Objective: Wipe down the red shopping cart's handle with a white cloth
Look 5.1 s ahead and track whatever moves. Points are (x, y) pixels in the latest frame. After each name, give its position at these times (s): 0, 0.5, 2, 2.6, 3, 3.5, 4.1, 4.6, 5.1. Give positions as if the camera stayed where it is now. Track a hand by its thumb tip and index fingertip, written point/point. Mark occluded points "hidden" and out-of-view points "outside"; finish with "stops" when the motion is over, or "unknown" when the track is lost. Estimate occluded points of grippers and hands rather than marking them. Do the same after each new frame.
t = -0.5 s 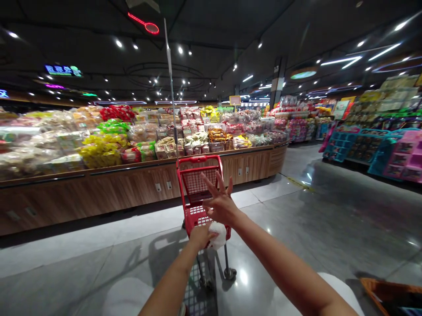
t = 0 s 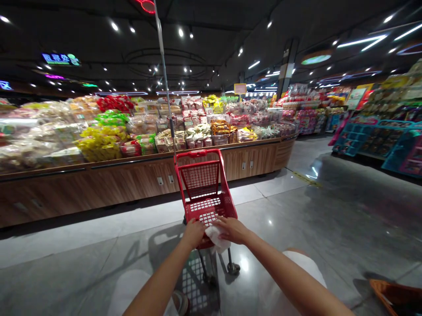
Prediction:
red shopping cart: (205, 195) (208, 183) (211, 182) (210, 184) (212, 184) (211, 186) (212, 187) (216, 188) (220, 187)
white cloth: (217, 238) (226, 208) (222, 204) (220, 208) (227, 208) (215, 211) (226, 214) (223, 209) (218, 213)
left hand: (208, 240)/(208, 229) (210, 213)/(208, 212) (214, 211)/(213, 207) (211, 214)/(211, 211) (215, 216)/(214, 212) (211, 216)/(212, 213) (205, 225)/(205, 221) (206, 222)/(201, 216) (223, 223)/(220, 217)
right hand: (220, 239)/(212, 223) (225, 207)/(223, 203) (222, 206)/(219, 202) (219, 209)/(217, 205) (227, 207)/(224, 205) (215, 213)/(213, 209) (231, 214)/(227, 212) (234, 211)/(226, 205) (220, 220)/(216, 213)

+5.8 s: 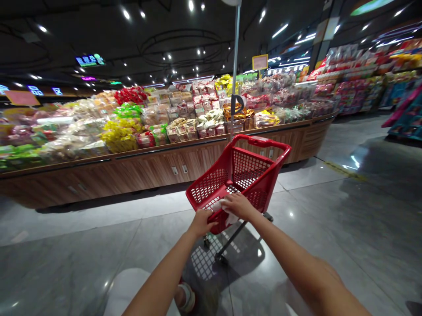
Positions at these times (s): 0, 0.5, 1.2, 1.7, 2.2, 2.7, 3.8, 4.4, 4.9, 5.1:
red shopping cart: (236, 183) (240, 182) (241, 182) (242, 184) (239, 186) (238, 188) (232, 188) (231, 189) (225, 180) (219, 179)
white cloth: (225, 212) (217, 207) (221, 212) (251, 202) (255, 193) (231, 201) (253, 188) (245, 192) (267, 171) (258, 174)
right hand: (225, 210)/(221, 205) (218, 212)/(213, 204) (219, 213)/(217, 207) (247, 200)/(245, 196) (256, 192)/(254, 189) (229, 198)/(229, 196) (258, 192)/(253, 186) (249, 195)/(241, 189) (275, 177)/(267, 171) (261, 181)/(253, 174)

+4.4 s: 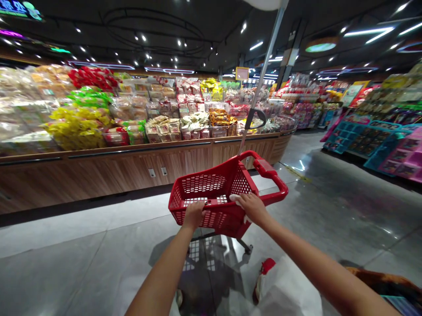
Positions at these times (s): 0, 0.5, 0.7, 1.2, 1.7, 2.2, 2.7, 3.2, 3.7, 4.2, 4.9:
red shopping cart: (222, 197) (216, 188) (213, 189) (208, 193) (206, 194) (205, 193) (202, 187) (191, 187) (185, 191) (183, 190) (197, 194)
white cloth: (237, 200) (255, 182) (249, 184) (242, 190) (238, 179) (225, 179) (234, 177) (221, 188) (216, 185) (208, 202) (212, 208)
left hand: (205, 211)/(204, 206) (210, 197)/(209, 188) (235, 189)/(233, 181) (246, 195)/(241, 186) (255, 206)/(246, 197) (231, 212)/(230, 199) (200, 203)/(202, 198) (209, 181)/(205, 188) (197, 190)/(190, 195) (188, 200)/(186, 202) (205, 201)/(205, 189)
right hand: (240, 203)/(233, 198) (261, 187)/(255, 181) (251, 191)/(244, 184) (246, 189)/(240, 187) (244, 192)/(239, 188) (232, 187)/(225, 185) (235, 174)/(232, 172) (221, 188)/(215, 184) (229, 190)/(222, 188) (213, 189)/(207, 187) (209, 192)/(206, 194)

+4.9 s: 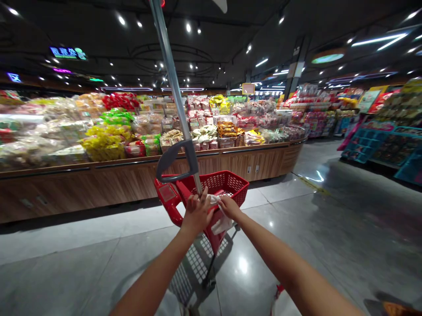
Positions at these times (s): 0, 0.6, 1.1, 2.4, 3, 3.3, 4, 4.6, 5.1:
red shopping cart: (206, 202) (211, 200) (212, 201) (218, 204) (218, 204) stops
white cloth: (220, 217) (208, 216) (204, 217) (239, 221) (235, 220) (228, 216) (218, 217) (239, 218) (239, 220)
left hand: (214, 208)/(213, 197) (197, 200)/(193, 182) (195, 198)/(185, 181) (207, 205)/(203, 210) (206, 204)/(203, 210) (208, 202)/(205, 208) (206, 203)/(204, 207) (206, 203)/(204, 209) (204, 203)/(201, 209)
right hand: (217, 200)/(215, 202) (208, 209)/(206, 205) (198, 210)/(194, 206) (238, 213)/(237, 207) (234, 214)/(233, 209) (225, 213)/(223, 206) (217, 211)/(214, 206) (236, 212)/(233, 210) (239, 214)/(236, 211)

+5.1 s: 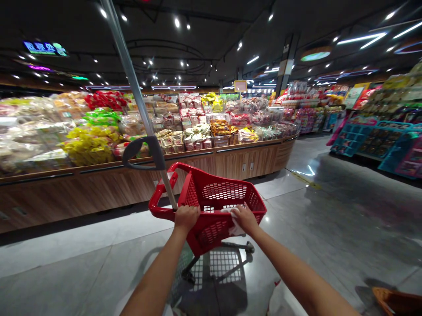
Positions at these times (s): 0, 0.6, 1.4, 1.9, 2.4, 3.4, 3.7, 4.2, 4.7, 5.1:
red shopping cart: (211, 204) (213, 202) (213, 201) (217, 200) (217, 203) (219, 205) (221, 205) (224, 204) (223, 204) (224, 210)
white cloth: (234, 222) (210, 223) (213, 221) (212, 221) (252, 223) (247, 223) (239, 228) (264, 240) (240, 250) (242, 250)
left hand: (198, 207)/(195, 213) (200, 208)/(197, 214) (197, 205)/(194, 211) (202, 202)/(200, 209) (201, 203)/(197, 209) (203, 204)/(201, 210) (202, 206)/(199, 211) (207, 201)/(208, 190) (239, 240)/(236, 230) (232, 238)/(229, 233)
right hand: (235, 215)/(231, 213) (209, 217)/(205, 212) (212, 217)/(210, 211) (210, 213)/(207, 206) (253, 217)/(250, 213) (247, 220)/(243, 215) (240, 221)/(235, 217) (265, 231)/(262, 227) (243, 251)/(236, 242) (244, 258)/(236, 246)

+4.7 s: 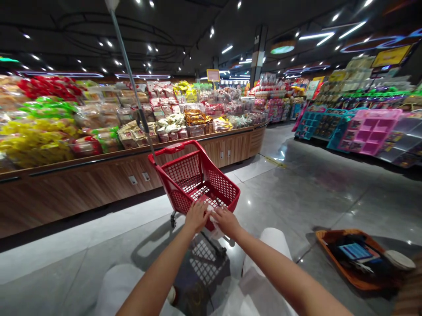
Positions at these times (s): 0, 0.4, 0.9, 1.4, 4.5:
red shopping cart: (196, 184) (197, 189) (196, 194) stops
white cloth: (213, 219) (214, 218) (229, 217) (220, 229) (207, 237)
left hand: (211, 211)/(209, 205) (205, 210)/(204, 208) (196, 223)/(199, 212) (190, 226)/(196, 214) (178, 222)/(174, 210)
right hand: (215, 220)/(209, 214) (216, 224)/(209, 216) (231, 219)/(225, 215) (220, 229)/(215, 225) (206, 236)/(203, 232)

